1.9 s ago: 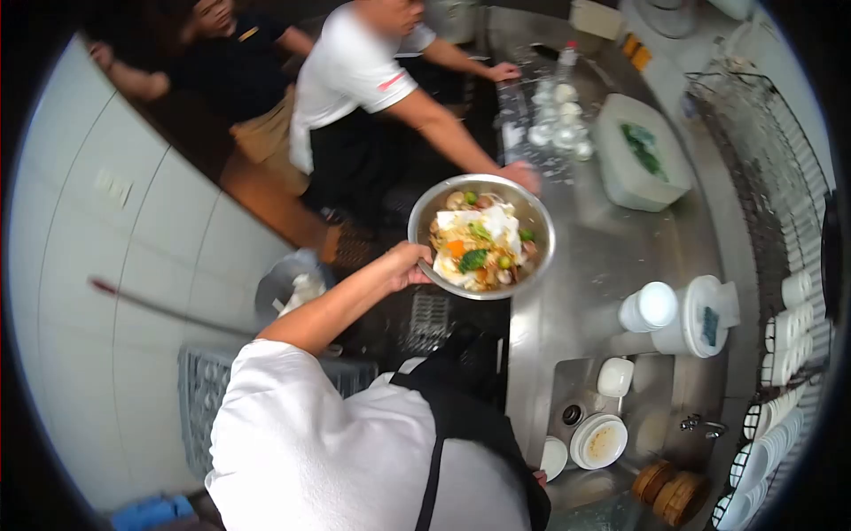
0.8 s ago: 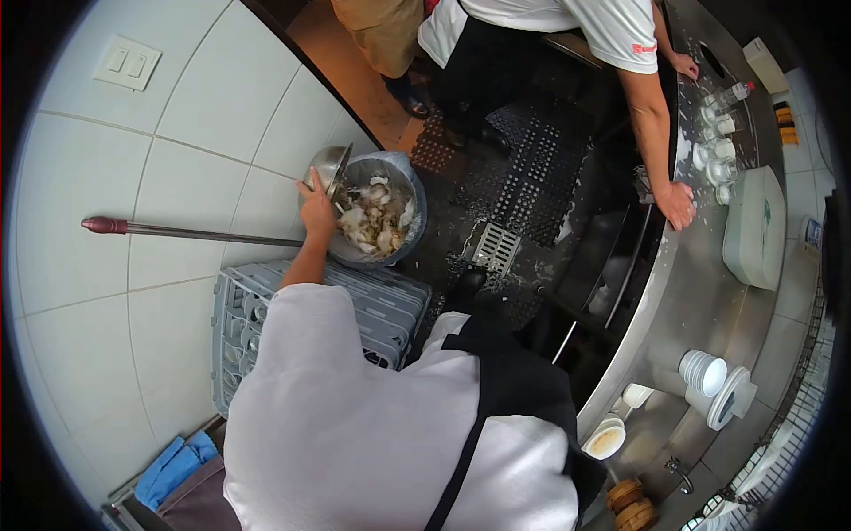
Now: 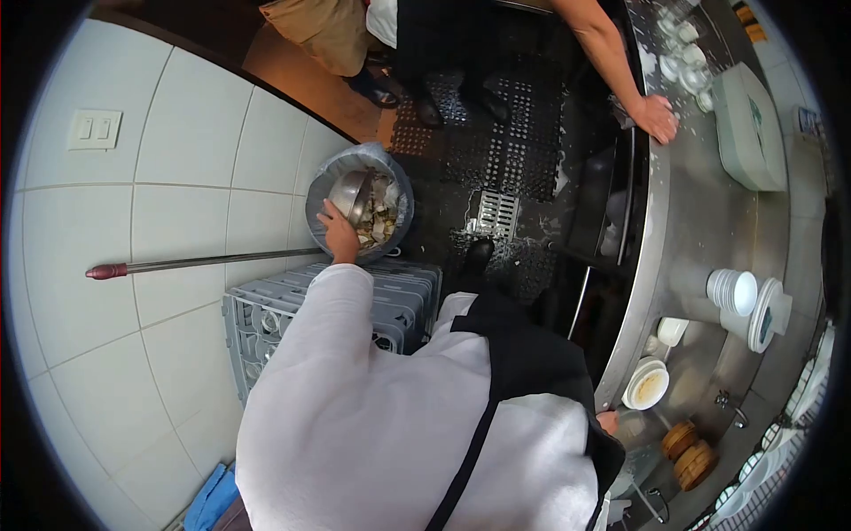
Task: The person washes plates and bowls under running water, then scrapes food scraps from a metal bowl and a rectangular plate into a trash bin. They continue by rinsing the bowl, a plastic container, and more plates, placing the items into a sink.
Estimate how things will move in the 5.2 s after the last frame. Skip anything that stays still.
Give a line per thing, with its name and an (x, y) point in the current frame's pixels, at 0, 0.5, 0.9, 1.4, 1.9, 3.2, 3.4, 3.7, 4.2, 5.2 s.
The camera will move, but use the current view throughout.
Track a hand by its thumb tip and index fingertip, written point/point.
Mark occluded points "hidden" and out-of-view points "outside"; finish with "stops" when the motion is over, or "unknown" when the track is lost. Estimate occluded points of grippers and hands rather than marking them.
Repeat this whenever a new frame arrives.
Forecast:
metal bowl: (350, 198) (347, 207) (429, 260) (607, 380) (659, 424) (663, 420) (653, 415) (649, 434) (638, 438) (632, 391)
translucent plastic scoop container: hidden (604, 516) (604, 516) (610, 518) (601, 500) (623, 459) (636, 468) (641, 479) (600, 496) (625, 478)
left hand: (346, 230)/(327, 203) (333, 227)/(327, 223) (383, 297)/(391, 284) (561, 411)/(560, 388) (639, 427)/(641, 411) (653, 422)/(665, 406) (651, 421)/(666, 411) (644, 445)/(664, 434) (641, 451)/(651, 449) (640, 413)/(648, 406)

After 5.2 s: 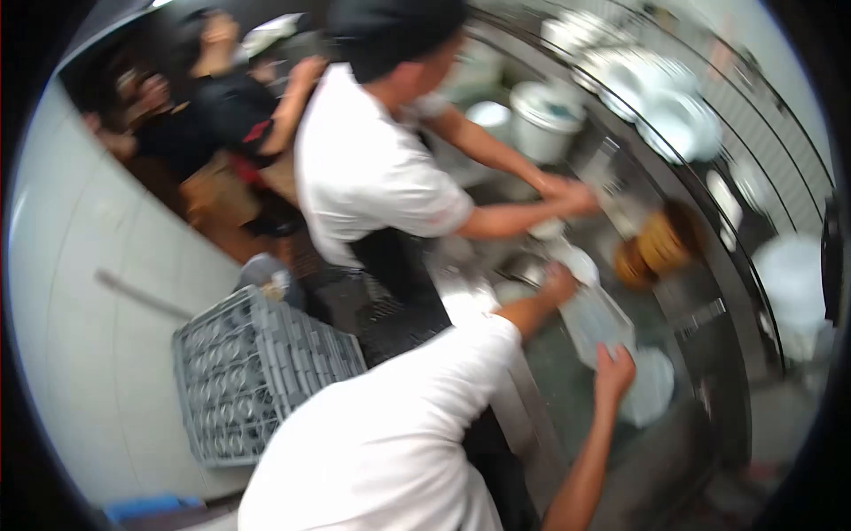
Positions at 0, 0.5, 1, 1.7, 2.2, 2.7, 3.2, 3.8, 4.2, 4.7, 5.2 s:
metal bowl: (528, 272) (546, 276) (563, 268) (519, 255) (499, 261) stops
translucent plastic scoop container: (597, 323) (603, 336) (612, 447) (609, 458) (600, 452) (595, 446) (593, 454) (595, 454) (599, 455) (606, 464) (607, 461)
left hand: (563, 282)/(563, 272) (568, 283)/(580, 271) (532, 267)/(560, 253) (476, 264)/(476, 246) (453, 277)/(459, 279) (448, 282)/(458, 286) stops
right hand: (604, 346)/(612, 354) (596, 366)/(607, 375) (575, 466)/(579, 469) (570, 471)/(574, 473) (564, 466)/(575, 464) (562, 468)/(573, 467) (565, 468)/(578, 466) (565, 467)/(577, 466) (564, 471)/(576, 470) stops

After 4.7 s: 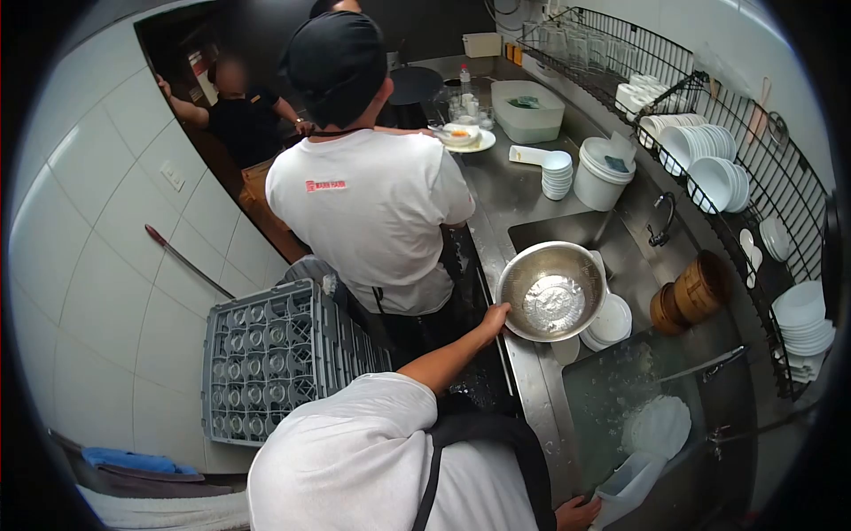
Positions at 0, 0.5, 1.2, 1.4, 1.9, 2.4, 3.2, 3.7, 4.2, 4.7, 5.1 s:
metal bowl: (552, 291) (548, 292) (548, 292) (544, 293) (446, 312) (486, 203) (540, 114) (558, 119) (562, 136) (559, 145) (559, 145)
translucent plastic scoop container: (628, 486) (624, 488) (622, 486) (625, 488) (628, 485) (616, 480) (662, 425) stops
white rectangular plate: (529, 155) (529, 155) (529, 155) (529, 155) (529, 155) (529, 155) (529, 155) (533, 151) (523, 149) (475, 122) (361, 128)
left hand: (510, 306)/(514, 312) (508, 308)/(513, 311) (510, 310)/(514, 313) (500, 314)/(508, 319) (406, 329)/(413, 331) (448, 227)/(456, 231) (517, 109)/(517, 115) (513, 143)/(505, 148) (505, 142)/(502, 142) (455, 124)/(456, 123) (337, 133)/(337, 137)
right hand: (585, 496)/(600, 497) (584, 499)/(601, 496) (582, 499)/(596, 497) (585, 495)/(597, 494) (588, 492)/(598, 492) (586, 493)/(591, 490) (529, 122)/(531, 112) (548, 120)/(549, 118) (556, 135)/(557, 133) (507, 118)/(507, 116) (360, 141)/(354, 137)

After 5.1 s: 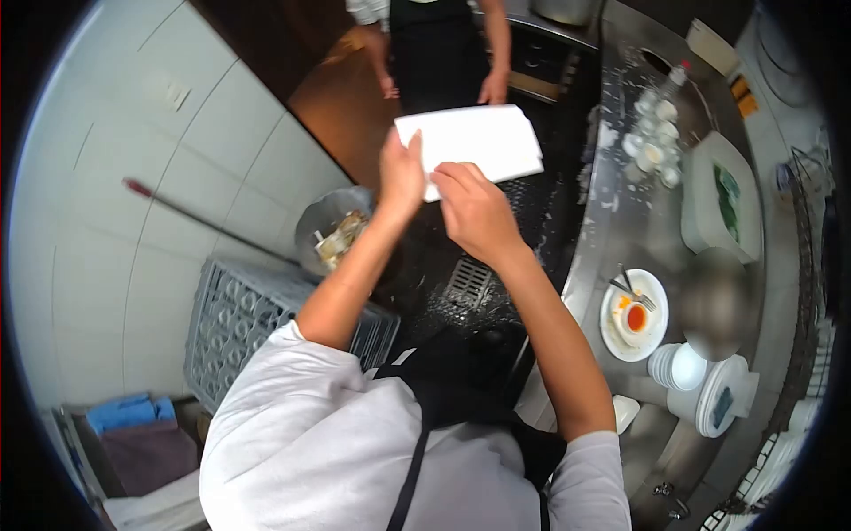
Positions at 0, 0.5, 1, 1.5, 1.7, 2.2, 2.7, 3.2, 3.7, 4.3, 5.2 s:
white rectangular plate: (469, 149) (276, 178) (652, 410) (755, 391) (753, 381) (745, 376) (745, 392) stops
small white sauce cup: (636, 317) (636, 317) (636, 317) (636, 317) (636, 317) (636, 317) (634, 319) (653, 343) (620, 471) (601, 455) (592, 466)
left hand: (415, 130)/(416, 129) (228, 183)/(229, 179) (637, 337)/(646, 331) (644, 296)/(648, 294) (637, 279)/(641, 278) (634, 276)/(641, 273) (643, 315)/(657, 323) (649, 357)/(673, 356) (622, 483)/(633, 473) (611, 447)/(610, 459) (615, 464)/(611, 467)
right hand: (446, 198)/(438, 179) (394, 266)/(407, 238) (658, 453)/(663, 450) (742, 425)/(755, 410) (750, 401)/(758, 389) (747, 384)/(760, 375) (711, 424)/(717, 422) (647, 493)/(656, 501) (623, 479)/(629, 472) (612, 478)/(613, 475) (614, 478)/(612, 471)

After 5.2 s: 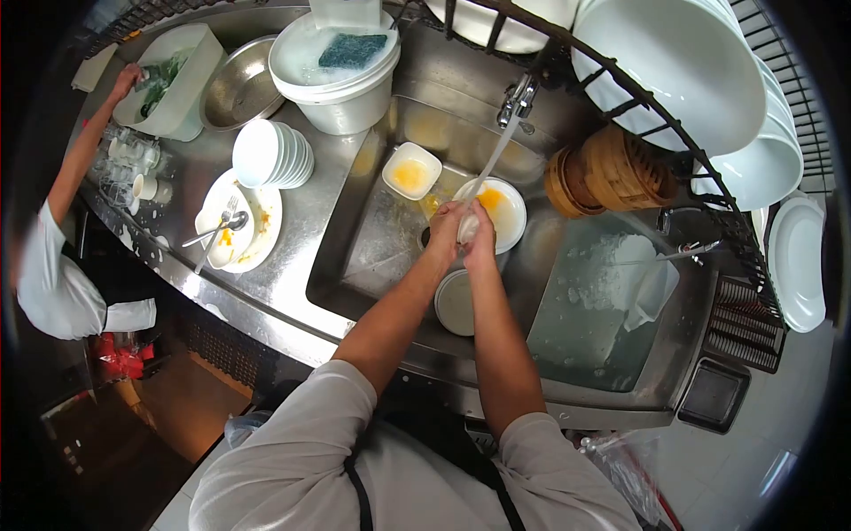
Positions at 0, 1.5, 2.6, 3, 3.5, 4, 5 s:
small white sauce cup: (465, 226) (328, 55) (351, 67) stops
metal fork and spoon: (218, 230) (213, 234) (463, 188) (465, 180) (440, 168) (108, 119) hidden
white square dish: (226, 222) (226, 222) (226, 222) (226, 222) (226, 222) (226, 222) (453, 220)
left hand: (456, 201)/(463, 204) (207, 241)/(206, 235) (466, 208)/(462, 209) (474, 189)/(478, 198) (447, 186)/(448, 201) (125, 113)/(137, 113) (176, 186)/(174, 178)
right hand: (474, 205)/(467, 204) (289, 67)/(311, 40) (473, 172)/(472, 174) (481, 158)/(473, 156) (451, 207)/(441, 192) (265, 279)/(272, 272) (467, 250)/(475, 246)

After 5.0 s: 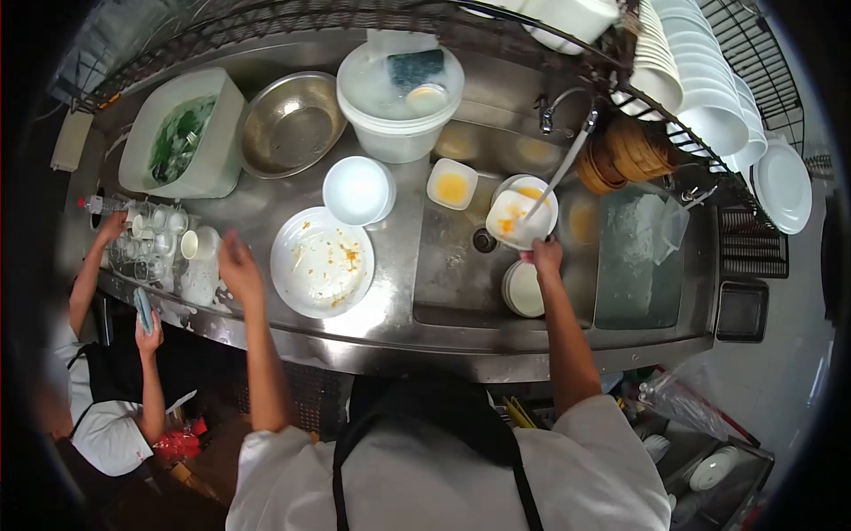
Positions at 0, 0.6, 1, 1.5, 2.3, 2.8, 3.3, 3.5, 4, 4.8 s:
white square dish: (519, 219) (484, 199) (453, 183) stops
round white plate: (322, 262) (331, 280) (382, 307) (424, 292) (466, 269) (479, 271) (494, 274) (502, 272) (522, 220) (532, 201)
clear plastic film: (324, 264) (334, 282) (386, 309) (427, 298) (470, 280) (427, 285) (248, 116) (251, 104) (256, 442) (381, 498)
left hand: (241, 241)/(232, 235) (308, 314)/(295, 316) (350, 332)/(334, 326) (387, 299)/(373, 292) (483, 297)/(486, 290) (415, 286)/(412, 282) (221, 80)/(217, 83) (239, 99)/(235, 103) (256, 458)/(258, 456) (363, 512)/(367, 517)
right hand: (534, 241)/(536, 237) (500, 215)/(499, 210) (469, 205)/(464, 207) (466, 268)/(458, 261) (513, 273)/(509, 270) (524, 281)/(521, 272) (535, 289)/(534, 279) (541, 291)/(540, 280) (546, 250)/(540, 245) (545, 238)/(541, 231)

